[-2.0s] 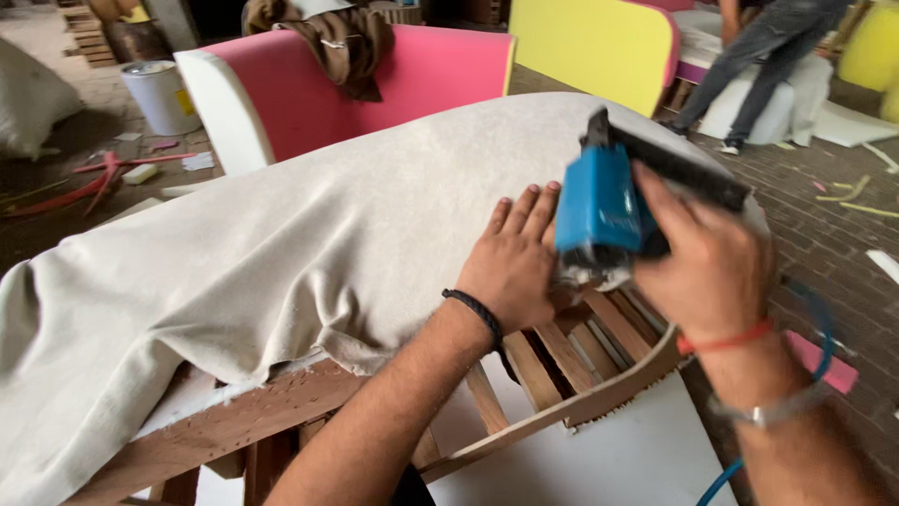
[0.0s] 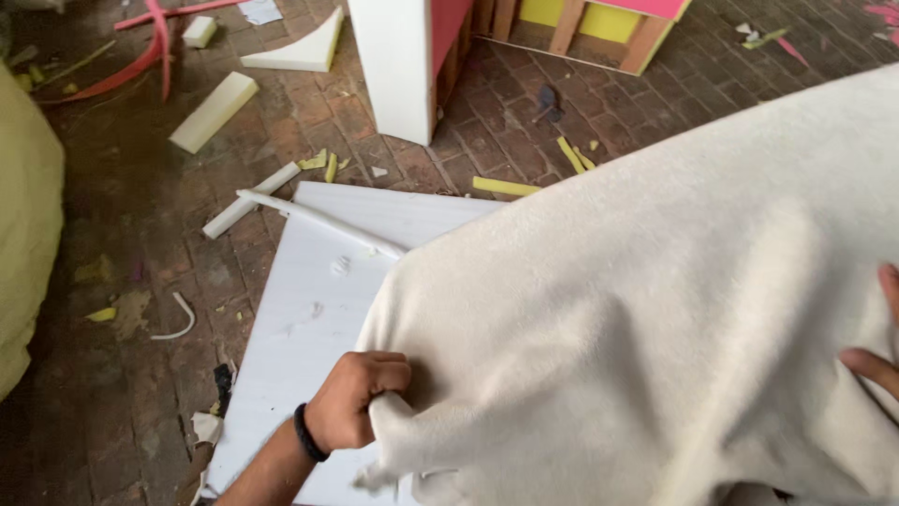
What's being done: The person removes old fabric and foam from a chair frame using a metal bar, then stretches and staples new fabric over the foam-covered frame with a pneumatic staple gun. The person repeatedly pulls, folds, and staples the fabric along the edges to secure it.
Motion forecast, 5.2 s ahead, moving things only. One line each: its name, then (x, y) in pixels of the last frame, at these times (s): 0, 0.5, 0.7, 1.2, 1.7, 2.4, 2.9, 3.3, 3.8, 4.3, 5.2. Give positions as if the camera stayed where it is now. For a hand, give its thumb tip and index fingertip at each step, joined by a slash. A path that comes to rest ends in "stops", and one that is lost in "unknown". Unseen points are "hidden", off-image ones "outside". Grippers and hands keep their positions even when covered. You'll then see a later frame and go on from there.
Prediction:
cream upholstery fabric: (660, 316) (693, 328) (657, 376) (677, 437) (638, 413) (580, 363) (646, 363) (595, 382) (624, 404) (637, 391) (628, 368)
left hand: (394, 409)/(384, 402) (389, 402)/(413, 357) outside/(439, 479) outside/(454, 501) outside outside outside outside outside outside outside
right hand: (825, 353)/(857, 291) (590, 504)/(622, 425) (622, 476)/(639, 427) outside outside outside outside/(670, 490) outside outside outside outside

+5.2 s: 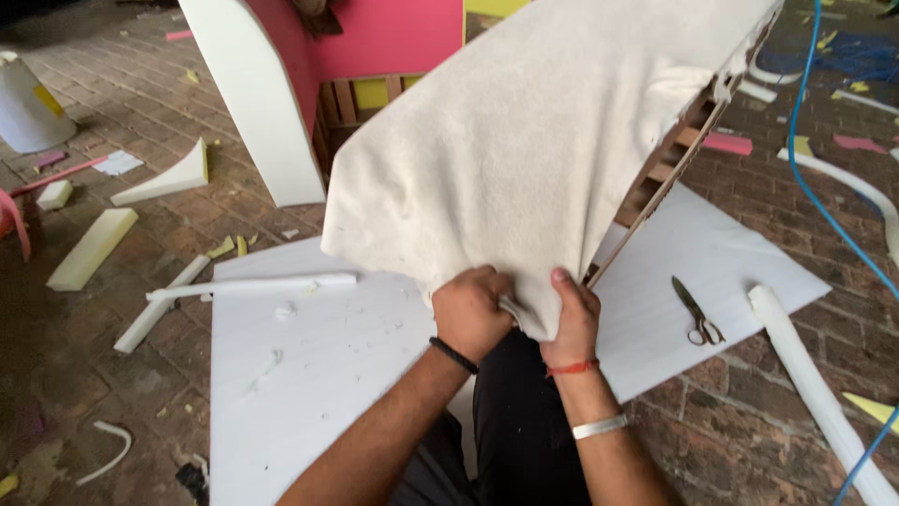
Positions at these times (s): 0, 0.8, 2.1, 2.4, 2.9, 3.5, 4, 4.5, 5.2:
cream upholstery fabric: (520, 141) (535, 145) (529, 136) (531, 138) (542, 140) (535, 191) (514, 187) (538, 163) (554, 165)
left hand: (503, 302)/(508, 295) (548, 344)/(544, 341) (470, 286)/(478, 284) (435, 283)/(459, 271) (427, 61)/(428, 49) (583, 289)/(586, 229) (548, 312)/(559, 246) (549, 303)/(559, 239) (547, 313)/(564, 248)
right hand: (559, 273)/(548, 271) (569, 262)/(560, 261) (555, 278)/(547, 284) (551, 282)/(545, 297) (560, 284)/(562, 281) (576, 363)/(569, 369) (536, 330)/(529, 332) (631, 184)/(636, 195) (633, 264)/(613, 287)

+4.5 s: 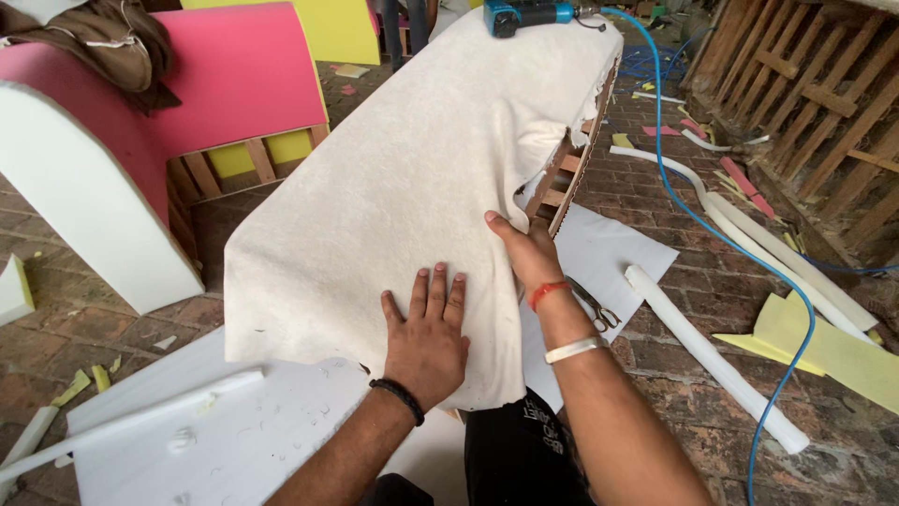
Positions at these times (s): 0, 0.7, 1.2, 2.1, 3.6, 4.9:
blue pneumatic staple gun: (523, 15) (523, 15) (523, 15) (486, 137) (515, 346) (540, 350)
cream upholstery fabric: (414, 211) (430, 209) (401, 209) (393, 224) (387, 242) (420, 189)
left hand: (462, 342)/(454, 278) (463, 353)/(461, 286) (431, 363)/(424, 313) (420, 352)/(415, 284) (402, 400)/(406, 280) (526, 254)/(528, 227)
right hand: (501, 213)/(508, 220) (524, 280)/(514, 305) (549, 108)/(560, 90) (493, 170)/(503, 138) (512, 367)/(509, 342) (525, 132)/(524, 173)

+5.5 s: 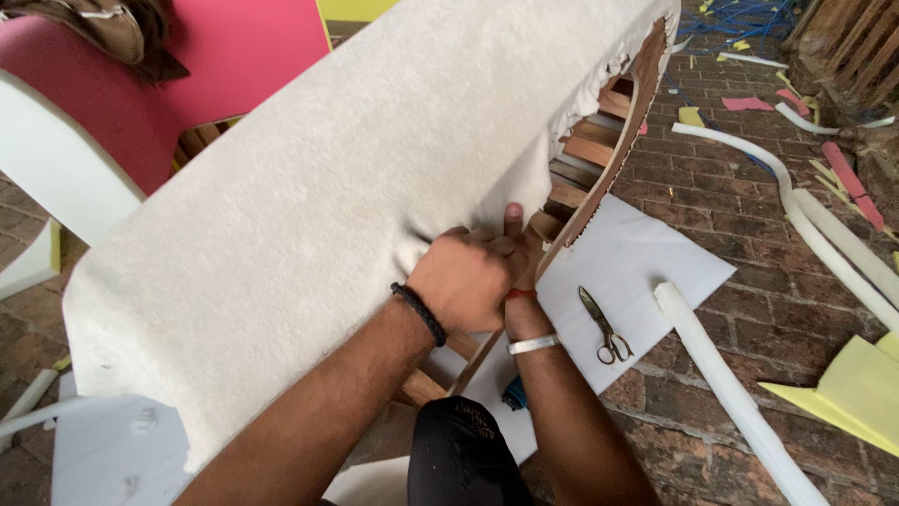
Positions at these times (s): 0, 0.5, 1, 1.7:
cream upholstery fabric: (351, 190) (376, 201) (449, 168) (309, 210)
left hand: (511, 300)/(509, 268) (430, 135)/(410, 95) (287, 105)/(305, 135) (481, 245)/(499, 176)
right hand: (509, 216)/(506, 209) (521, 213)/(507, 213) (583, 236)/(563, 242) (505, 216)/(476, 194)

